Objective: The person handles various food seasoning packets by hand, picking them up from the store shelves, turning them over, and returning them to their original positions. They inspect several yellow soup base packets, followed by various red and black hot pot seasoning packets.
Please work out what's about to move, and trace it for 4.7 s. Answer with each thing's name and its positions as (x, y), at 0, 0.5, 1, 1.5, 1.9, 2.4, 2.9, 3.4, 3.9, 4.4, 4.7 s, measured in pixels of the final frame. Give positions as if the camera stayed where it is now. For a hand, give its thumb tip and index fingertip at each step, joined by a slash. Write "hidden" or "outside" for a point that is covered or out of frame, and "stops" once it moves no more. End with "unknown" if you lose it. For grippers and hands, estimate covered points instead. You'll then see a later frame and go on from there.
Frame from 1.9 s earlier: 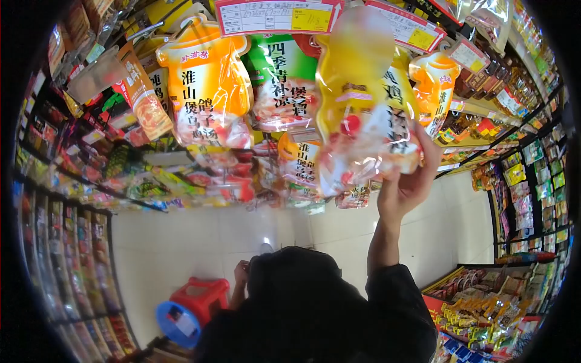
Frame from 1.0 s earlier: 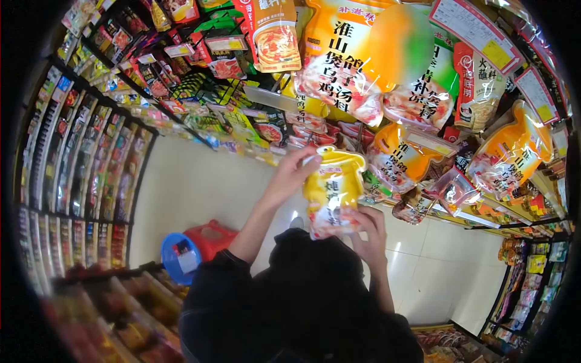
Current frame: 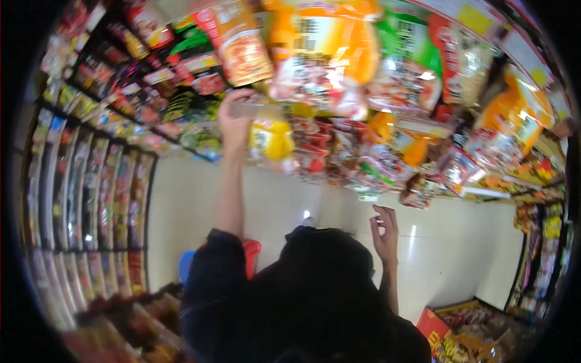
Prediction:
yellow chicken soup packet: (272, 143) (269, 148) (273, 143) (267, 148) (272, 137) (285, 124) (282, 128) stops
orange yam soup packet: (508, 125) (508, 125) (511, 122) (527, 152) (455, 223) (345, 171) (340, 155) (340, 146) (340, 145) (339, 142) (348, 144)
left hand: (256, 102)/(249, 94) (248, 107)/(241, 96) (253, 112)/(250, 97) (256, 110)/(254, 99) (263, 100)/(257, 90) (269, 82)/(259, 76) (320, 122)/(318, 115) (319, 105)/(315, 101) (322, 104)/(321, 104) (323, 106)/(317, 113) (348, 123)/(322, 103)
right hand: (374, 220)/(375, 207) (505, 190)/(522, 187) (511, 151)/(539, 145) (536, 185)/(549, 168) (464, 246)/(486, 203) (351, 200)/(378, 168) (342, 181)/(371, 152) (338, 171)/(366, 145) (362, 186)/(375, 162) (378, 197)/(388, 179) (415, 170)/(440, 155)

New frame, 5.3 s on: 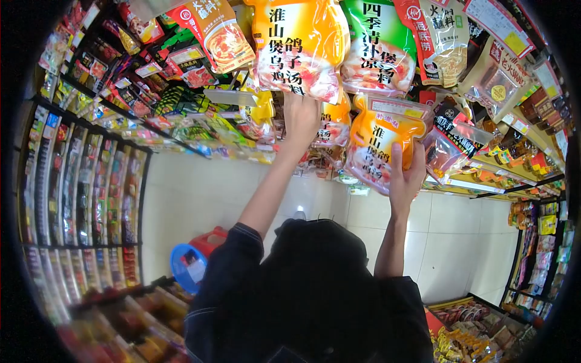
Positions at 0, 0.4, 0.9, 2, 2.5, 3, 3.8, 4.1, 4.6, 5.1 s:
orange yam soup packet: (330, 123) (337, 109) (296, 65) stops
orange yam soup packet: (385, 145) (371, 168) (324, 142) (323, 136) (323, 135) (322, 120) (283, 73) stops
orange yam soup packet: (299, 44) (299, 44) (299, 44) (299, 44) (299, 44) (299, 44) (302, 32) (314, 48) (339, 82) (331, 150)
left hand: (319, 100)/(314, 88) (318, 92)/(316, 79) (309, 105)/(308, 103) (307, 94)/(302, 92) (298, 91)/(297, 93) (327, 150)/(333, 122) (332, 203)/(339, 184) (313, 194)/(316, 176) (281, 150)/(283, 145) (288, 155)/(289, 137)
right hand: (397, 145)/(405, 137) (396, 162)/(395, 152) (338, 140)/(344, 128) (338, 132)/(344, 120) (337, 129)/(343, 119) (340, 103)/(349, 95) (305, 57)/(339, 29) (333, 39)/(344, 23) (404, 85)/(395, 42) (351, 171)/(354, 154)

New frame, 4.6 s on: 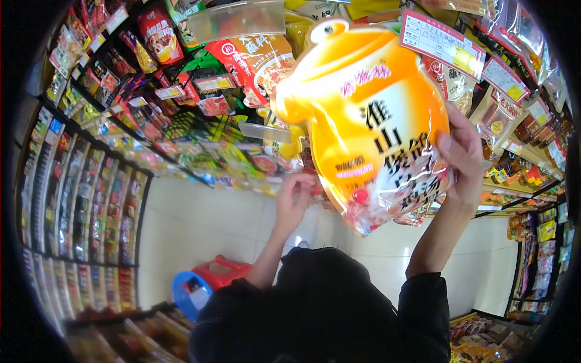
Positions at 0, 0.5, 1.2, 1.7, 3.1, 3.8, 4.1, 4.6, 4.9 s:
orange yam soup packet: (372, 127) (352, 185) (345, 153) (346, 148) (344, 155) stops
left hand: (308, 184)/(310, 180) (322, 191)/(325, 174) (354, 158)/(352, 131) (360, 149)/(355, 126) (295, 178)/(292, 174) (277, 280)/(277, 280) (279, 254)/(282, 253) (284, 263)/(286, 262) (281, 264)/(284, 264)
right hand: (439, 139)/(427, 99) (372, 204)/(374, 188) (358, 178)/(365, 163) (383, 199)/(385, 188) (414, 209)/(414, 202) (458, 191)/(473, 186) (457, 187)/(472, 182) (485, 176)/(492, 167) (466, 110)/(480, 92)

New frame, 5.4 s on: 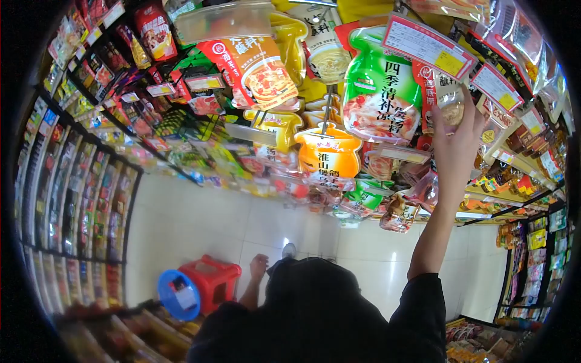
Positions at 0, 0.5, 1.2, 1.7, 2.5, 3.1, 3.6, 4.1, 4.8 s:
beige and red dipping sauce packet: (440, 100) (446, 115) (367, 151) (322, 73) (319, 62) (322, 54) (318, 49) (305, 52) (305, 52)
orange and red dipping sauce packet: (252, 71) (252, 71) (252, 71) (252, 71) (252, 71) (252, 71) (254, 72) (237, 77) (298, 149)
left hand: (263, 257)/(266, 258) (272, 225)/(277, 224) (216, 146)/(224, 149) (320, 99)/(334, 57) (325, 79)/(331, 35) (319, 74)/(331, 33) (234, 61)/(207, 55) (210, 60)/(219, 45) (223, 46)/(219, 45)
right hand: (435, 108)/(465, 89) (463, 108)/(466, 109) (389, 132)/(394, 135) (346, 53)/(353, 63) (344, 42)/(350, 54) (340, 41)/(349, 51) (341, 35)/(354, 49) (326, 50)/(347, 39) (280, 117)/(285, 99)

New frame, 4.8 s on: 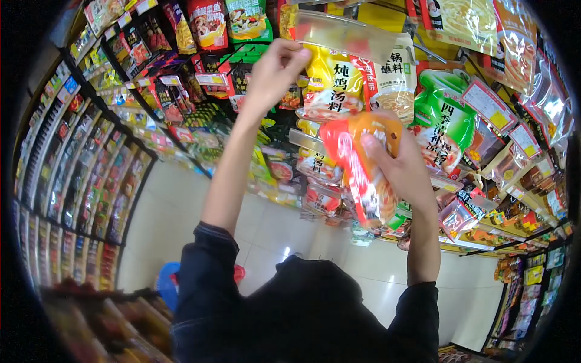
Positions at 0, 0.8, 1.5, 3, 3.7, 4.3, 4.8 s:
orange and red dipping sauce packet: (365, 166) (398, 194) (416, 208) (380, 170) (324, 90) (335, 72) (337, 70)
yellow chicken soup packet: (332, 83) (279, 94) (294, 110) (253, 204) (260, 236) (264, 216) (315, 246)
left hand: (308, 52)/(298, 50) (285, 33)/(287, 28) (282, 52)/(282, 37) (222, 175)/(223, 163) (237, 214)/(232, 202) (232, 202)/(227, 191) (296, 232)/(290, 222)
right hand: (366, 136)/(368, 120) (406, 165)/(421, 153) (421, 182)/(430, 170) (400, 134)/(406, 108) (333, 52)/(344, 32) (337, 58)/(353, 43) (326, 239)/(327, 231)

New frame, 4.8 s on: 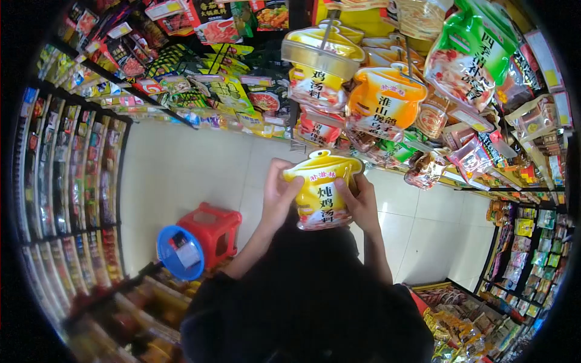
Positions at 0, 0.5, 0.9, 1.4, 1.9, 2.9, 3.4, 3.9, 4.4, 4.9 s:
yellow chicken soup packet: (322, 191) (314, 124) (312, 101) (313, 98) (313, 96) (313, 91) stops
black and red hot pot base packet: (476, 154) (476, 154) (476, 154) (476, 154) (476, 154) (476, 154) (476, 151) (475, 173) (439, 199) (487, 174)
left hand: (300, 177)/(291, 166) (317, 74)/(315, 72) (314, 60)/(314, 51) (314, 56)/(316, 43) (316, 59)/(324, 46) (311, 74)/(306, 51) (351, 190)/(354, 177) (374, 206)/(379, 201) (440, 214)/(439, 201) (470, 216)/(473, 186)
right hand: (337, 182)/(336, 172) (333, 111)/(333, 104) (329, 90)/(331, 81) (330, 89)/(333, 79) (335, 90)/(338, 81) (463, 203)/(467, 200) (486, 169)/(494, 169) (494, 187)/(493, 186) (465, 209)/(463, 203) (504, 181)/(514, 161)

